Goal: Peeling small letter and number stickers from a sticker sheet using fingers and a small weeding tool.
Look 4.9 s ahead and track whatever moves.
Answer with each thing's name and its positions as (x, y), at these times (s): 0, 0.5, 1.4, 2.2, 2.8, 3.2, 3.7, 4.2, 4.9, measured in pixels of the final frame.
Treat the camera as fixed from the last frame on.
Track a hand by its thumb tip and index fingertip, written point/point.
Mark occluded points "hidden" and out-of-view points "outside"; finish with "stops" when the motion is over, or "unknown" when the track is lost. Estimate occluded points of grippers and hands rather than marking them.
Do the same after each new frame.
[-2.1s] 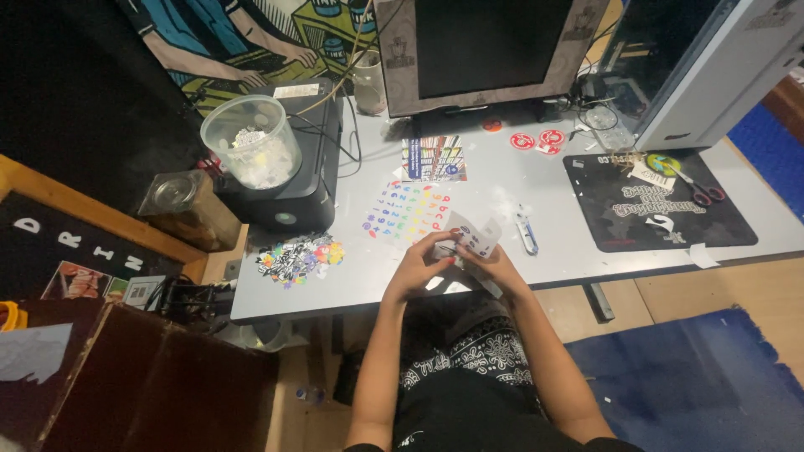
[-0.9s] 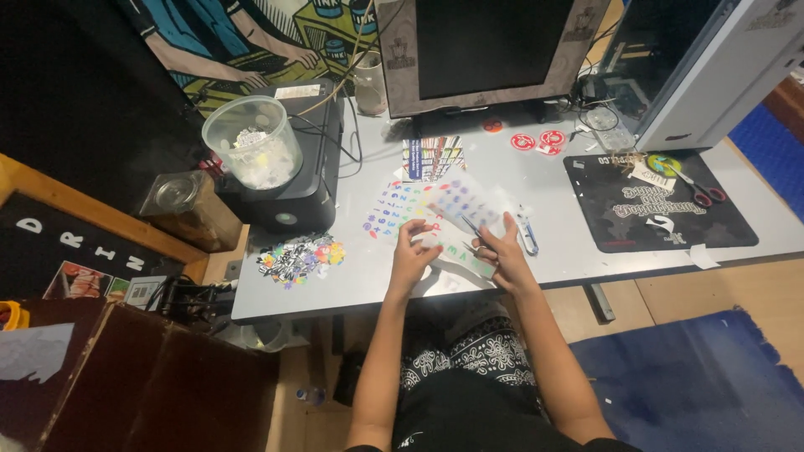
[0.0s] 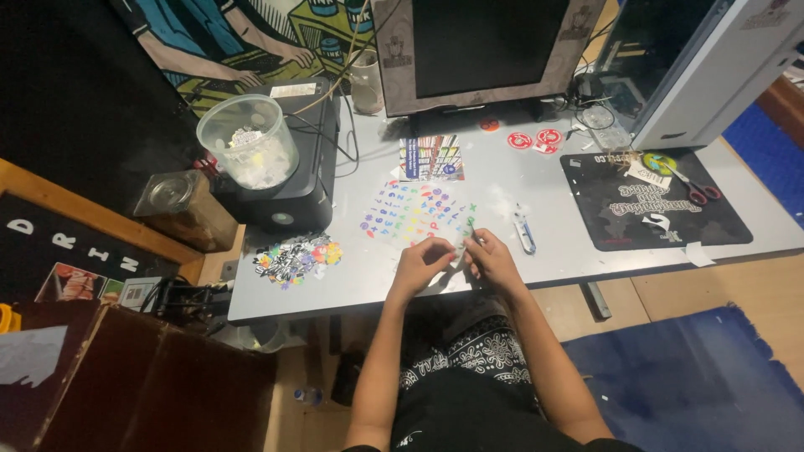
small metal snipping tool: (474, 236) (457, 249) (451, 243) stops
clear strip of green letter stickers: (465, 230) (439, 210) (460, 235) hidden hidden hidden hidden hidden hidden
left hand: (456, 259)/(453, 249) (427, 233)/(423, 226) (445, 248)/(438, 235) (440, 243)/(436, 237) (448, 248)/(442, 242) (447, 249)/(441, 239) (446, 249)/(438, 238) (442, 243)/(432, 236) (451, 255)/(439, 242)
right hand: (466, 241)/(464, 238) (456, 246)/(449, 258) (458, 246)/(454, 263) (459, 241)/(460, 264) (458, 245)/(457, 265) (458, 245)/(458, 266) (460, 246)/(454, 263) stops

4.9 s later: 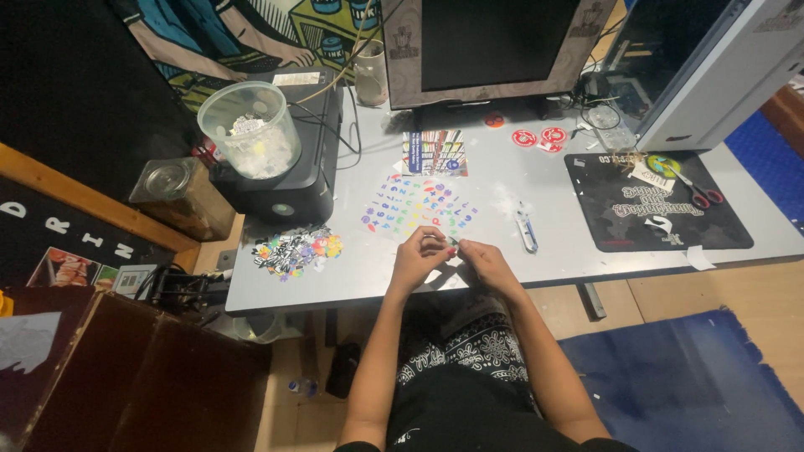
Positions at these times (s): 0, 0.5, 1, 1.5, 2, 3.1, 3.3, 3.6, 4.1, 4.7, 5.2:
left hand: (454, 252)/(442, 239) (447, 243)/(434, 233) (451, 249)/(438, 237) (443, 240)/(427, 233) (450, 247)/(435, 237) (453, 250)/(438, 236) (449, 247)/(433, 236) (442, 240)/(427, 234) (451, 250)/(435, 236) (441, 239)/(424, 233) (439, 239)/(424, 233)

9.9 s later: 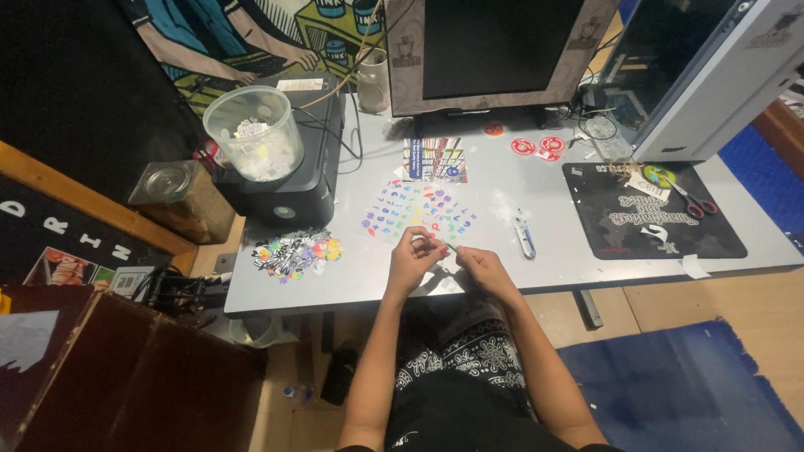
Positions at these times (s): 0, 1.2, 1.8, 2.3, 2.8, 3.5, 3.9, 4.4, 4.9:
small metal snipping tool: (451, 247) (463, 238) (459, 241) (462, 237) (470, 232) stops
clear strip of green letter stickers: hidden hidden hidden hidden hidden (447, 276) (450, 261) stops
small green letter sticker cutout: (448, 247) (438, 245) (328, 255) hidden hidden hidden hidden hidden hidden
left hand: (445, 250)/(428, 238) (438, 242)/(428, 237) (328, 258)/(327, 257) (381, 253)/(376, 258) (464, 268)/(454, 244) (463, 300)/(461, 288) (440, 265)/(444, 260) (431, 265)/(440, 260) (444, 267)/(443, 260)
right hand: (461, 252)/(451, 255) (472, 240)/(464, 261) (466, 241)/(465, 266) (472, 238)/(466, 261) (477, 232)/(468, 257) stops

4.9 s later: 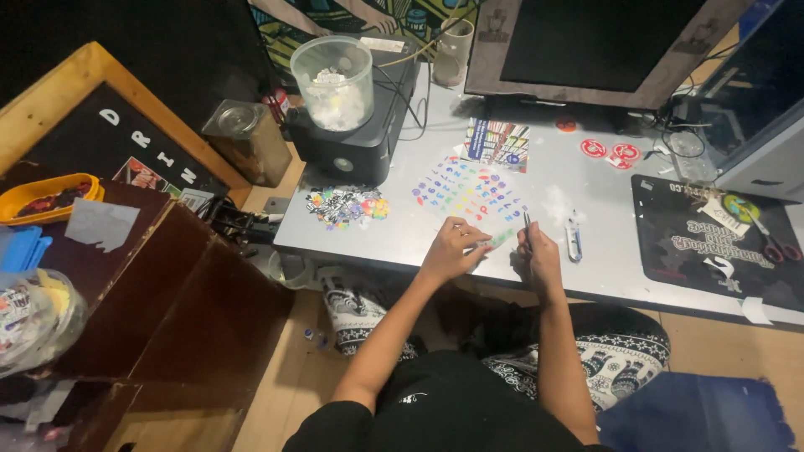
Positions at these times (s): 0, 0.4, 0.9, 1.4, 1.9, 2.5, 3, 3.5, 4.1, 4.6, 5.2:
small metal snipping tool: (526, 222) (528, 222) (508, 231) (494, 235) stops
clear strip of green letter stickers: (499, 239) (503, 238) (496, 221) (504, 211) (496, 228) (514, 221) (516, 225) (516, 221) (491, 232) hidden hidden
left hand: (487, 247)/(489, 240) (482, 240)/(491, 237) (474, 227)/(478, 216) (477, 224)/(477, 218) (487, 223)/(484, 216) (491, 230)/(486, 226) (496, 233)/(490, 229) (496, 234)/(489, 230) (486, 226)/(479, 224) (493, 228)/(484, 222) (498, 238)/(489, 233)
right hand: (534, 219)/(517, 241) (532, 220)/(516, 243) (509, 232)/(503, 248) (496, 237)/(489, 250) (514, 229)/(502, 247) (508, 233)/(500, 252) stops

